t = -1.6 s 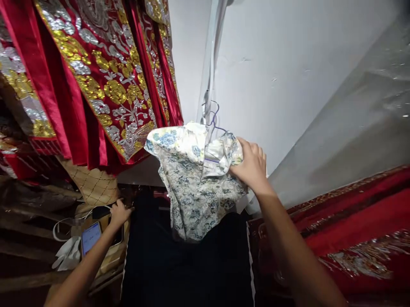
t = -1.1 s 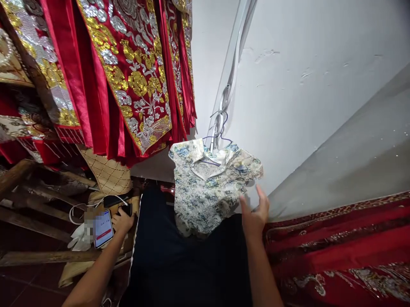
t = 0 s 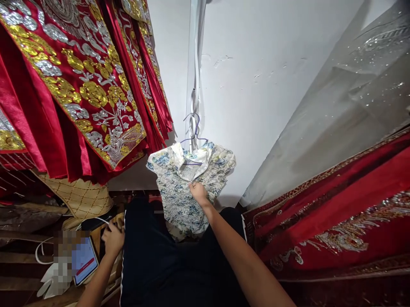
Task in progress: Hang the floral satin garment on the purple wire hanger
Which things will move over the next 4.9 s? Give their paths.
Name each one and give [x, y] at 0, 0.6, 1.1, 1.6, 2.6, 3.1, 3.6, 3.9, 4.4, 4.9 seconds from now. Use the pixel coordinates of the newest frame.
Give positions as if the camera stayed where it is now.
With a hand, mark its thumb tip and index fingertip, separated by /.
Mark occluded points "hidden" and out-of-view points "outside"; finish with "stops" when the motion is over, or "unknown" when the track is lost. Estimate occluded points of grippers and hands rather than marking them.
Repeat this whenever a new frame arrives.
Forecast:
floral satin garment: [190, 188] [191, 186] [191, 185] [190, 182] [196, 186] [193, 198] [194, 218] [200, 198] [186, 206] [191, 197]
purple wire hanger: [193, 148] [193, 148] [193, 148] [193, 148] [193, 148] [193, 148] [193, 148] [193, 148] [193, 148] [203, 154]
left hand: [121, 224]/[111, 222] [190, 198]/[192, 196] [194, 201]/[196, 202] [192, 202]/[194, 203] [187, 149]/[187, 150] [169, 188]/[169, 189] [189, 181]/[190, 180] [195, 197]/[196, 201] [173, 189]/[164, 194] [174, 160]/[177, 159]
right hand: [189, 183]/[192, 189] [190, 196]/[189, 201] [194, 197]/[194, 203] [192, 196]/[194, 200] [198, 166]/[198, 173] [198, 201]/[201, 207] unknown

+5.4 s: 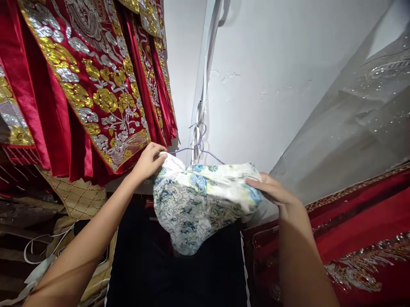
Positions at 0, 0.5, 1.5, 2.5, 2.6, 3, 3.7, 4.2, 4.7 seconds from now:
floral satin garment: [197, 200] [194, 198] [161, 227] [189, 199] [184, 199] [182, 194] [183, 197] [187, 203] [186, 194]
purple wire hanger: [197, 156] [195, 157] [176, 177] [200, 162] [196, 160] stops
left hand: [167, 155]/[168, 152] [164, 155]/[164, 153] [150, 200]/[156, 192] [184, 152]/[185, 155] [178, 152]/[181, 151] [183, 220]/[185, 214] [188, 223]/[189, 226] [193, 169]/[195, 167] [146, 188]/[147, 192]
right hand: [244, 180]/[240, 180] [249, 173]/[232, 173] [241, 210]/[229, 212] unknown

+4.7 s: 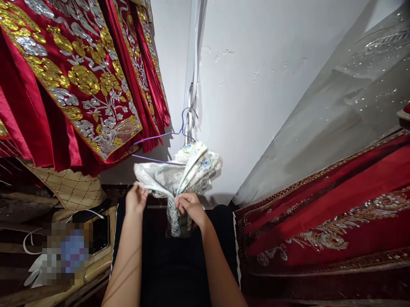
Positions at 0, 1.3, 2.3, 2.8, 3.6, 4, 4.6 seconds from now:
floral satin garment: [181, 181] [171, 199] [192, 186] [186, 185] [154, 212] [176, 179] [176, 184]
purple wire hanger: [174, 147] [174, 147] [186, 143] [184, 142] [172, 173] [185, 144] [191, 149]
left hand: [141, 177]/[142, 181] [143, 189]/[141, 194] [151, 147]/[152, 147] [155, 145]/[156, 149] [188, 163]/[191, 159] [170, 193]/[168, 185] [172, 201]/[171, 196]
right hand: [178, 200]/[177, 210] [201, 169]/[199, 172] [233, 163]/[232, 163] [243, 154]/[222, 153] [206, 185]/[209, 163] [209, 166]/[221, 146] [181, 197]/[181, 205]

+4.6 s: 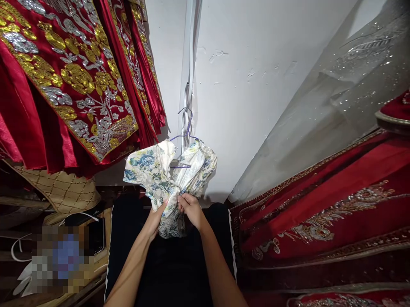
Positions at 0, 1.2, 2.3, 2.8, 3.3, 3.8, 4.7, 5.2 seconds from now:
floral satin garment: [173, 183] [185, 184] [189, 201] [187, 223] [170, 198] [173, 201] [175, 198] [190, 183]
purple wire hanger: [183, 148] [183, 148] [183, 148] [183, 148] [183, 148] [183, 148] [201, 152] [187, 141]
left hand: [169, 201]/[169, 195] [185, 167]/[187, 155] [169, 182]/[172, 182] [185, 195]/[189, 200] [157, 195]/[155, 198] [147, 181]/[144, 183] [162, 148]/[169, 144] [151, 142]/[151, 139]
right hand: [178, 197]/[179, 204] [195, 164]/[192, 173] [191, 186]/[188, 195] [190, 204]/[189, 202] [188, 164]/[185, 164] [197, 164]/[196, 167] unknown

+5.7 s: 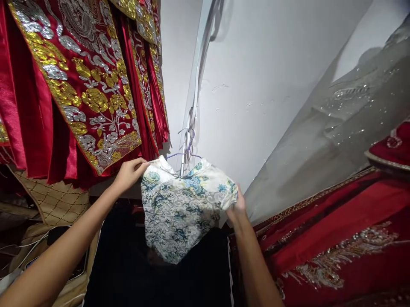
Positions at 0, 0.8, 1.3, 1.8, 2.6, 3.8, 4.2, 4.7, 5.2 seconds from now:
floral satin garment: [183, 205] [187, 232] [147, 247] [178, 200] [164, 201] [178, 201] [186, 202] [179, 195] [186, 234]
purple wire hanger: [184, 161] [172, 171] hidden [189, 159] [188, 156] stops
left hand: [153, 164]/[153, 166] [172, 177]/[178, 177] [187, 169]/[201, 183] unknown

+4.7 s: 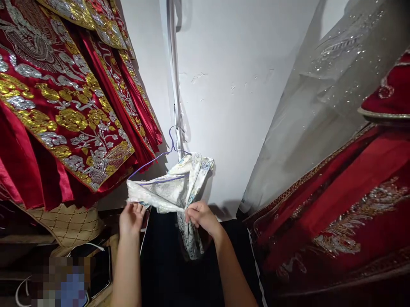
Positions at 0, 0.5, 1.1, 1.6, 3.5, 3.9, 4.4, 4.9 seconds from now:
floral satin garment: [179, 194] [190, 232] [177, 221] [176, 219] [187, 203] [189, 205] [116, 270] [176, 200]
purple wire hanger: [168, 165] [168, 165] [168, 165] [168, 165] [169, 158] [140, 168] [136, 201] [174, 162]
left hand: [133, 199]/[134, 201] [195, 213]/[199, 213] [167, 209]/[167, 214] [138, 202]/[138, 207] [147, 166]/[144, 171] [150, 163]/[151, 171] [184, 175]/[188, 177] [163, 202]/[161, 194]
right hand: [185, 213]/[187, 225] [199, 192]/[185, 203] [191, 174]/[187, 169] [199, 189]/[199, 191] [221, 169]/[209, 167] [217, 179]/[207, 185] [191, 213]/[185, 189] [210, 178]/[213, 156]

